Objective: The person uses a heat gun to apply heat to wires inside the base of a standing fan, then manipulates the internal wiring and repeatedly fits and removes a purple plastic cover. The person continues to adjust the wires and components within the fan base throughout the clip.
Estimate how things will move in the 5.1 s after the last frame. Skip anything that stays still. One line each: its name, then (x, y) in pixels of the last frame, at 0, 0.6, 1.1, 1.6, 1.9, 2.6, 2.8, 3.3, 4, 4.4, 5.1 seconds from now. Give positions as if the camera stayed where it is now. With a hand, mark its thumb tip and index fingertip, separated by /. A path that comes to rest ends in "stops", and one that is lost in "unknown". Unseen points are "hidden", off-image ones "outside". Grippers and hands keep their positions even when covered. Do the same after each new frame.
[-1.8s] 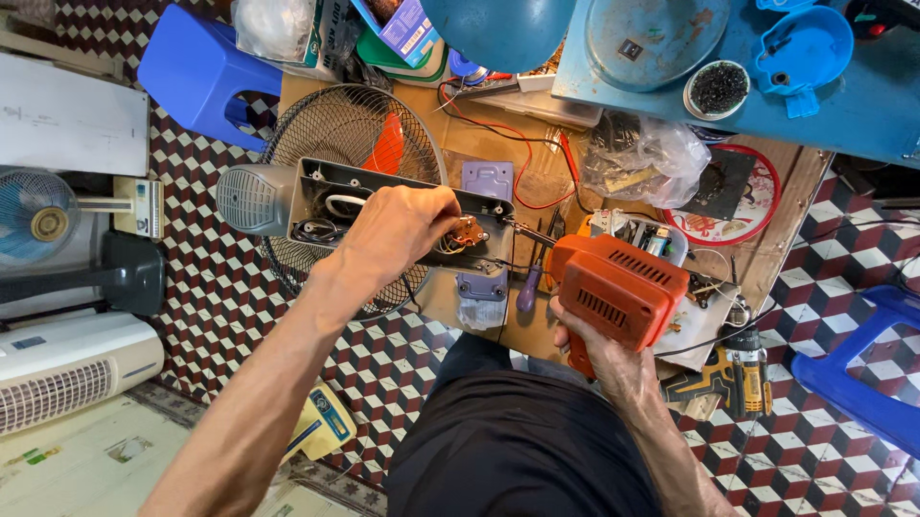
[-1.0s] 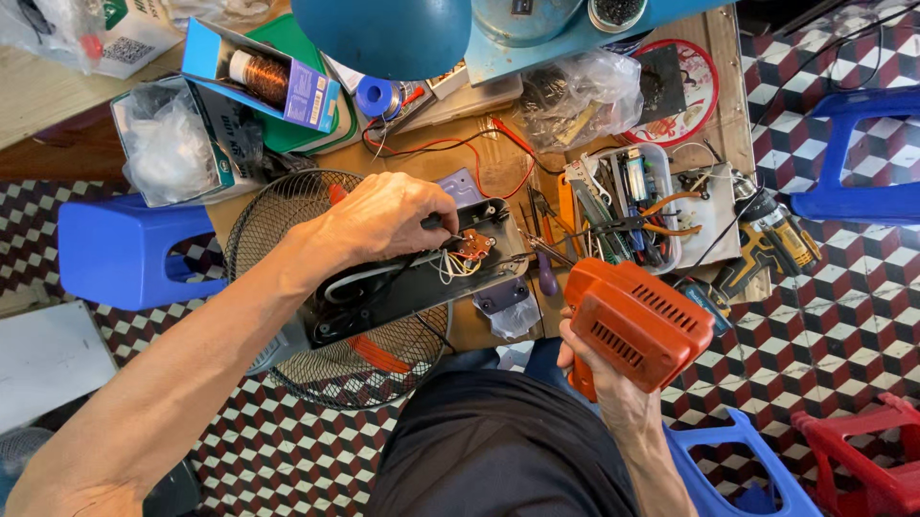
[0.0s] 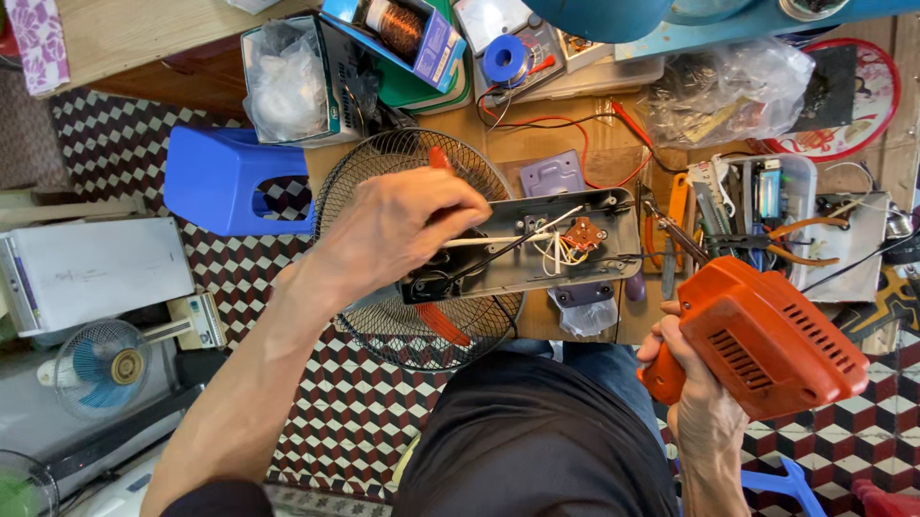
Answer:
orange soldering gun: (762, 339) (909, 364) outside outside outside stops
electric fan with open base: (428, 258) (422, 251) (418, 251) (396, 242) (389, 240) (400, 233) (400, 238) (392, 239) (376, 240) (386, 238) (388, 238)
black power cord: (496, 253) (503, 252) (488, 260) (469, 240) (461, 245) (456, 252) (458, 253) (442, 267) (449, 246) (467, 246) (475, 243)
left hand: (478, 215)/(478, 203) (412, 300)/(418, 269) (420, 285)/(426, 268) (383, 276)/(377, 243) (395, 275)/(381, 240) (404, 227)/(424, 240) (403, 235)/(418, 256) (399, 239)/(413, 256) (457, 267)/(437, 238) (462, 267)/(444, 243) (457, 265)/(435, 251)
right hand: (670, 325)/(672, 306) (801, 323)/(872, 299) outside outside (494, 258)/(479, 234) (465, 260)/(456, 242) (462, 265)/(454, 248) (454, 277)/(445, 262) (465, 263)/(444, 242) (486, 255)/(473, 238) (500, 240)/(494, 227)

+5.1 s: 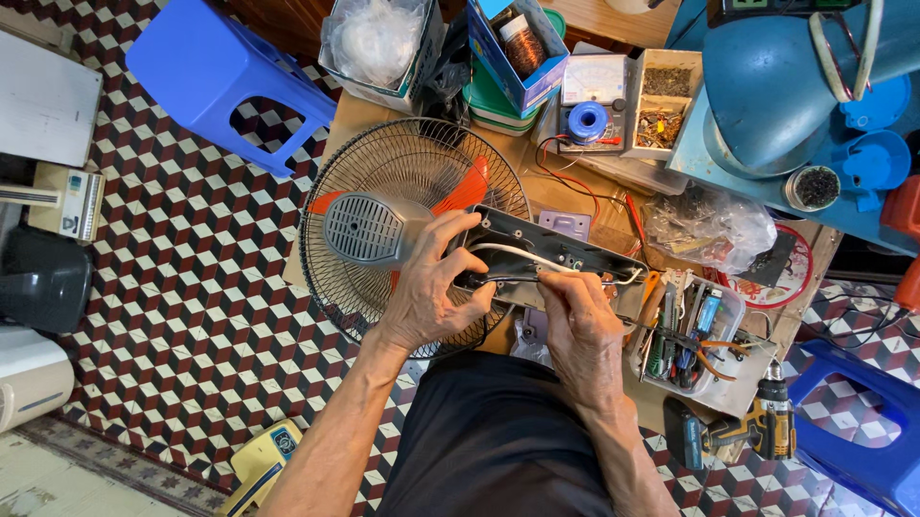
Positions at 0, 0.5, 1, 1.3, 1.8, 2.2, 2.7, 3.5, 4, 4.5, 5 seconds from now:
electric fan with open base: (446, 241) (451, 243) (452, 243) (454, 243) (467, 258) (466, 265) (456, 262) (451, 265) (455, 267) (451, 265) (448, 264)
black power cord: (515, 279) (511, 276) (483, 271) (484, 271) (512, 287) (555, 288) (553, 269) (584, 266) (595, 274) (588, 269) (601, 277)
left hand: (493, 290)/(480, 270) (486, 288)/(445, 247) (465, 276)/(453, 253) (469, 276)/(460, 255) (487, 299)/(486, 277) (506, 300)/(517, 278) (508, 280)/(525, 255) (578, 259)/(595, 250) (592, 291)/(583, 280) (570, 286)/(565, 280) (587, 287)/(595, 281)
right hand: (544, 287)/(545, 275) (520, 291)/(524, 274) (491, 282)/(490, 267) (493, 278)/(495, 269) (532, 313)/(535, 283) (637, 313)/(653, 280) (607, 288)/(607, 276) (612, 284)/(611, 269) (616, 287)/(612, 278) (613, 283)/(610, 275) (607, 293)/(608, 278)

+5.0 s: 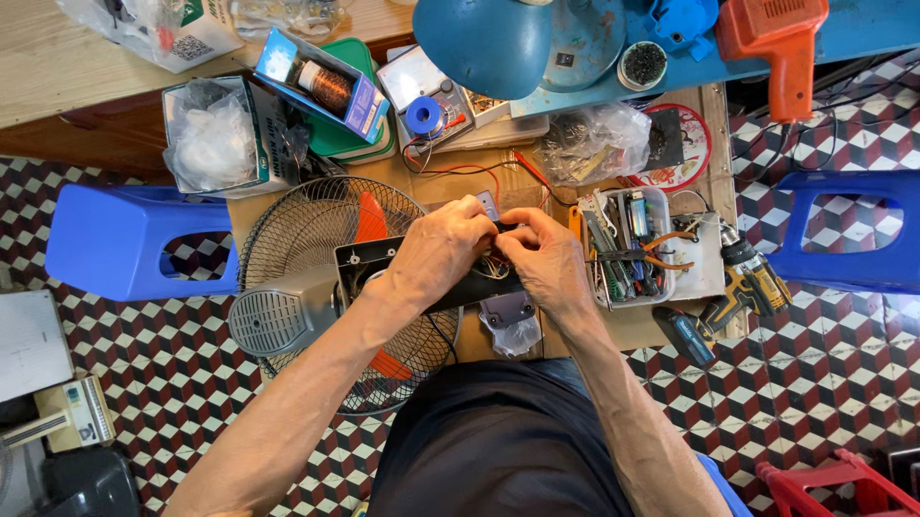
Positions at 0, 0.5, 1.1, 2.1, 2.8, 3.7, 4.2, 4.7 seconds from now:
orange soldering gun: (776, 32) (776, 32) (776, 32) (776, 32) (766, 24) (672, 349) (613, 332) (608, 333)
black power cord: (496, 227) (495, 240) (499, 234) (494, 243) hidden (469, 249) stops
right hand: (504, 238)/(502, 224) (515, 241)/(511, 250) (518, 241)/(512, 244) (537, 237)/(530, 230) (756, 83)/(819, 4) (595, 350)/(597, 339) (555, 343)/(558, 342) (552, 344)/(553, 345)

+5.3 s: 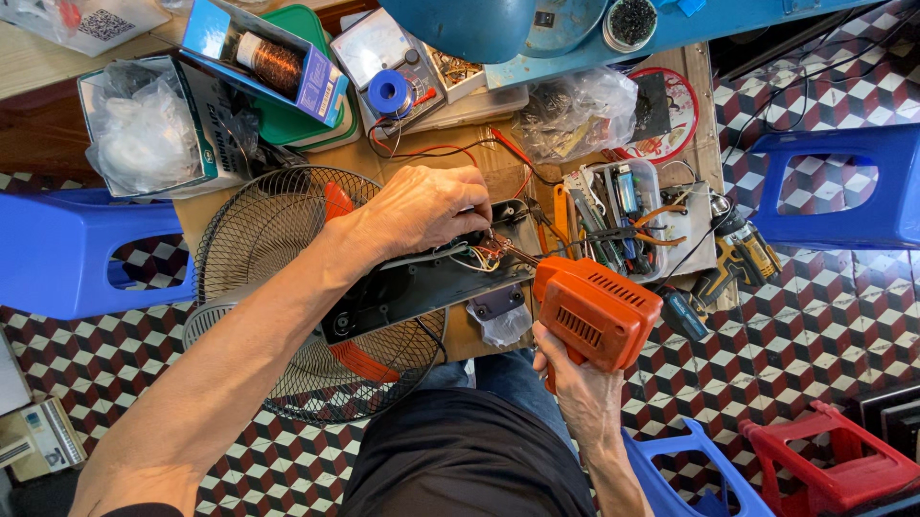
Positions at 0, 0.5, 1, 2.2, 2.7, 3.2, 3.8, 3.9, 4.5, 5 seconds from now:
black power cord: (453, 241) (458, 244) (457, 243) (459, 244) (459, 243) (461, 245) (464, 227) stops

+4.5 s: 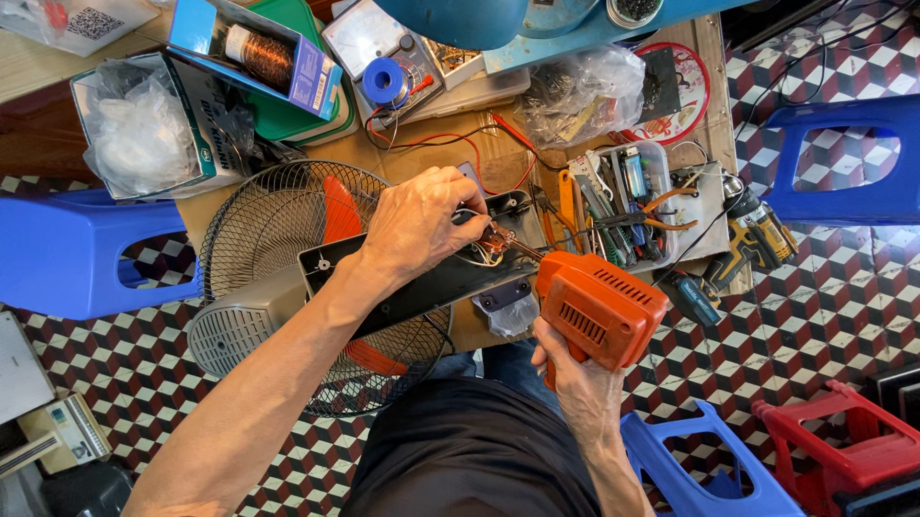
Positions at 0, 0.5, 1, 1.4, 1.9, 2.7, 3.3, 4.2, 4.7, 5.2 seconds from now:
orange soldering gun: (599, 307) (603, 312) (610, 315) (606, 316) (600, 314) (598, 316) (606, 319) (632, 327) (635, 330) (637, 332)
right hand: (542, 326)/(548, 316) (542, 327)/(541, 322) (549, 327)/(546, 317) (543, 329)/(541, 320) (541, 330)/(543, 330) (540, 330)/(542, 329) (542, 330)/(544, 329) (565, 334)/(565, 324) (567, 336)/(567, 327) (570, 338)/(571, 328)

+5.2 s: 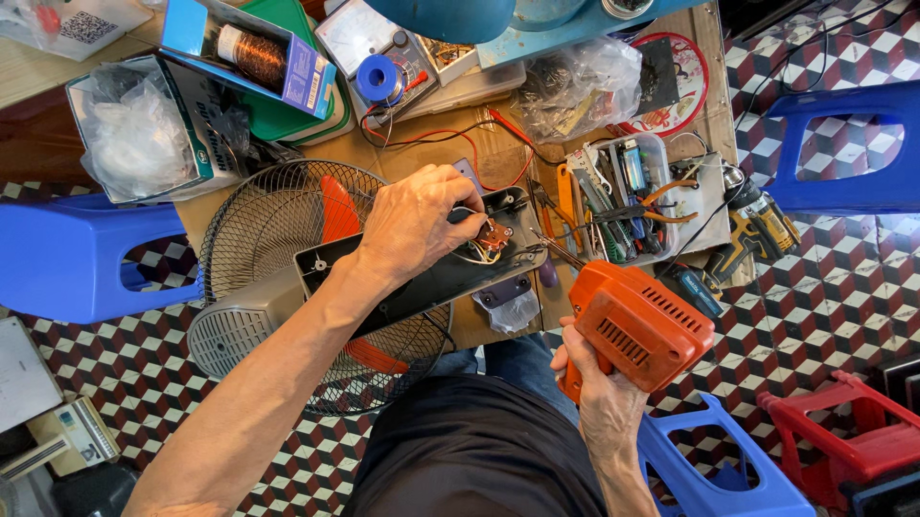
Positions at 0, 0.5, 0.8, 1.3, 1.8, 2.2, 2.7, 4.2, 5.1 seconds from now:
orange soldering gun: (638, 325) (666, 347) (757, 355) outside outside outside stops
electric fan with open base: (328, 290) (329, 289) (320, 290) (310, 248) (308, 241) (320, 275) (324, 279) (299, 272) (279, 270)
black power cord: (461, 214) (466, 208) (469, 204) (462, 217) (455, 217) (462, 195) (468, 174) (370, 198) (354, 211)
left hand: (478, 218)/(468, 211) (481, 212)/(472, 204) (487, 209)/(479, 199) (482, 221)/(474, 207) (476, 223)/(468, 206) (476, 201)/(466, 194) (483, 186)/(476, 176) (359, 320)/(348, 303) (306, 287)/(259, 277)
right hand: (571, 332)/(572, 322) (592, 347)/(594, 335) (691, 330)/(734, 324) (836, 41)/(905, 26) outside (741, 190)/(809, 152) (660, 340)/(699, 315) (443, 172)/(432, 151) (437, 196)/(413, 166)

